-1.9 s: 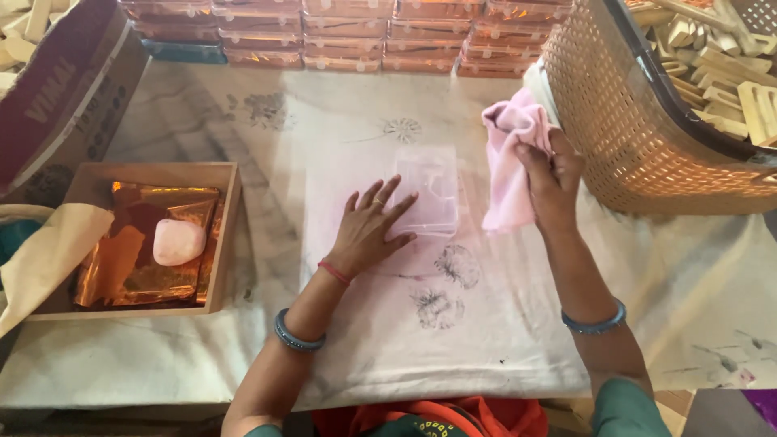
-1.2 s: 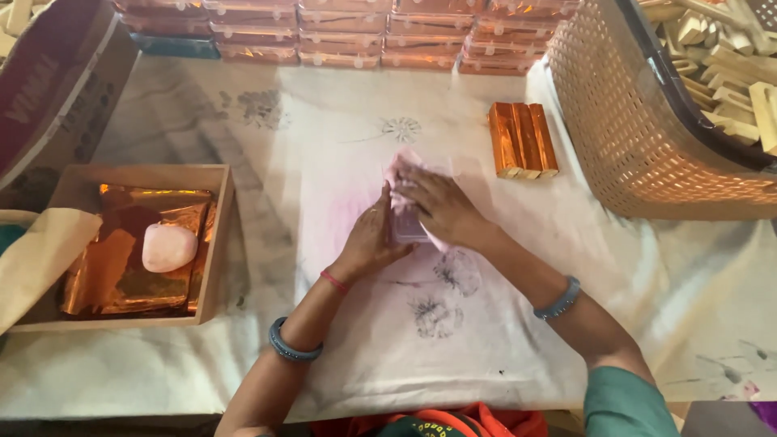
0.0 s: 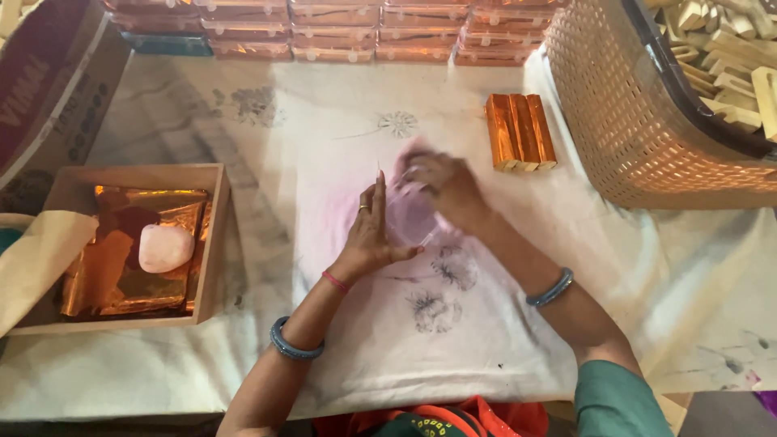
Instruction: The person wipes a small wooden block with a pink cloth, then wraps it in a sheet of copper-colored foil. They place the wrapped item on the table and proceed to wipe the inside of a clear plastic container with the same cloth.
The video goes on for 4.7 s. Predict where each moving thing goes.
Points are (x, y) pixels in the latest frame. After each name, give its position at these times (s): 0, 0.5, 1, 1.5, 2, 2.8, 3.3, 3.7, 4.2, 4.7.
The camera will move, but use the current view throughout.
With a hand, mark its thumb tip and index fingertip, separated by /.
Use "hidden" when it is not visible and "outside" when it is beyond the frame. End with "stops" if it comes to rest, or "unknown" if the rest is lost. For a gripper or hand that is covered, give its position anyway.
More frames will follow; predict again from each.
pink cloth: (410, 160) (393, 161) (449, 211) (484, 211) (424, 205) (506, 240) stops
clear plastic container with hinged lid: (410, 209) (401, 203) (408, 199) (421, 193) (416, 182) (432, 198) (430, 208) (427, 221) (403, 193) (420, 192)
left hand: (423, 254)/(376, 171) (409, 235)/(359, 162) (406, 237)/(365, 159) (409, 243)/(376, 167) (409, 223)/(370, 172) (411, 236)/(391, 183) (411, 255)/(374, 162) (378, 185)/(386, 185) (359, 150)/(355, 143) (384, 173)/(368, 151)
right hand: (422, 192)/(406, 181) (413, 187)/(392, 173) (463, 216)/(450, 209) (480, 192)/(477, 175) (437, 232)/(419, 220) (477, 211)/(478, 155) (469, 205)/(469, 171) (478, 179)/(474, 179) (449, 214)/(452, 182) (473, 195)/(478, 180)

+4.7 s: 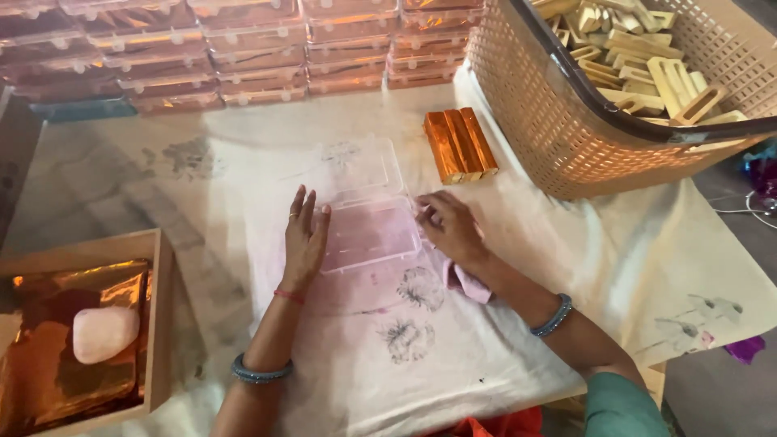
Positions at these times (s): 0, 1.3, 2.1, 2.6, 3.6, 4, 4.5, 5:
copper foil-wrapped block: (480, 141) (480, 141) (480, 141) (480, 141) (477, 138) (494, 169) (493, 169) (500, 174)
left hand: (327, 209)/(308, 188) (331, 216)/(321, 198) stops
right hand: (419, 215)/(421, 199) (447, 162)/(462, 153) (455, 160)/(466, 147) (493, 150)/(502, 140) (492, 156)/(505, 136) (515, 183)/(522, 166) (502, 177)/(516, 166) (516, 182)/(527, 159)

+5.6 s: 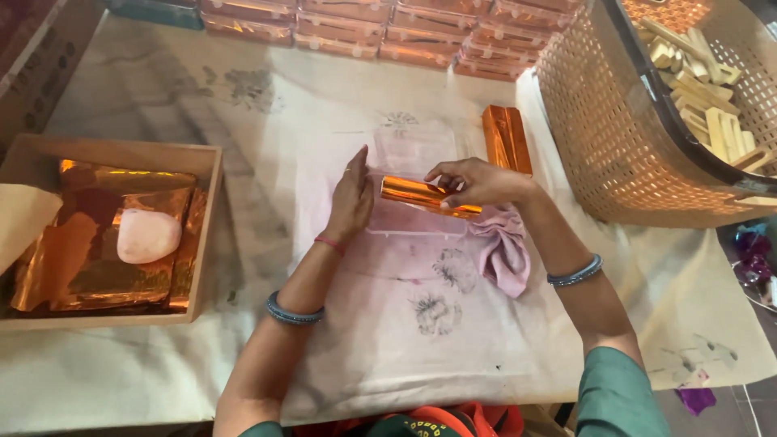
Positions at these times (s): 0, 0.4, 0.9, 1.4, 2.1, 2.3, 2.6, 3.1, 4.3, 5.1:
copper foil-wrapped block: (430, 195) (407, 190) (410, 186) (414, 182) stops
copper foil-wrapped block: (517, 140) (517, 140) (517, 140) (517, 140) (517, 140) (517, 140) (520, 138) (524, 137) (536, 136) (534, 134)
left hand: (368, 178)/(364, 146) (376, 170)/(372, 153) (389, 193)/(380, 175) stops
right hand: (443, 210)/(424, 183) (428, 210)/(415, 183) (433, 202)/(430, 175) (447, 191)/(446, 174) (520, 150)/(526, 138) (530, 153)/(542, 145) (522, 159)/(534, 148) (519, 174)/(530, 149) (521, 171)/(537, 162) (514, 172)/(527, 157)

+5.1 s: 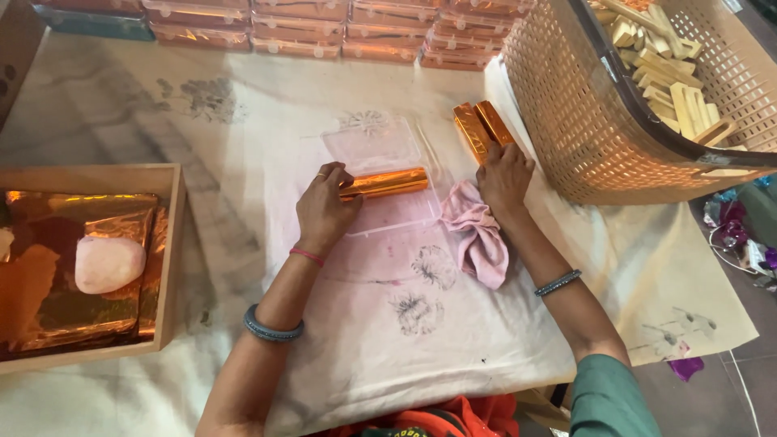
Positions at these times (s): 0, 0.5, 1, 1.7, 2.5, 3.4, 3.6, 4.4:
copper foil-wrapped block: (474, 134) (474, 133) (440, 172) (379, 208) (386, 204) (388, 197) (386, 193) (375, 189)
left hand: (359, 198)/(349, 183) (359, 197)/(349, 182) (351, 180)/(347, 180) (341, 178)/(345, 181) (359, 223)/(355, 196) (358, 214)/(350, 188) (359, 214)/(349, 188) (364, 191)/(347, 171)
right hand: (484, 166)/(495, 150) (483, 164)/(496, 149) (488, 184)/(472, 170) (425, 214)/(403, 191) (426, 217)/(421, 190) (423, 202)/(421, 179) (421, 201)/(418, 180) (499, 153)/(519, 129)

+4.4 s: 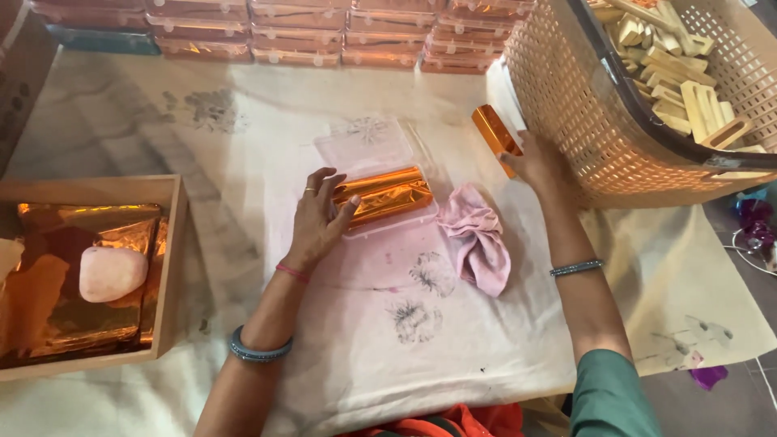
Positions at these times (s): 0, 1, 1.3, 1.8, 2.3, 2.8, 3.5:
copper foil-wrapped block: (498, 140) (404, 211) (375, 209) (371, 203) (380, 210) stops
left hand: (358, 200)/(343, 179) (335, 185)/(393, 173) (364, 192)/(380, 189) (349, 185)/(370, 187) (338, 202)/(331, 174) (351, 231)/(340, 216) (352, 229)/(343, 216)
right hand: (501, 157)/(521, 132) (446, 231)/(423, 197) (413, 234)/(400, 196) (404, 217)/(398, 189) (425, 216)/(403, 189) (416, 219)/(392, 194) (415, 217)/(393, 191)

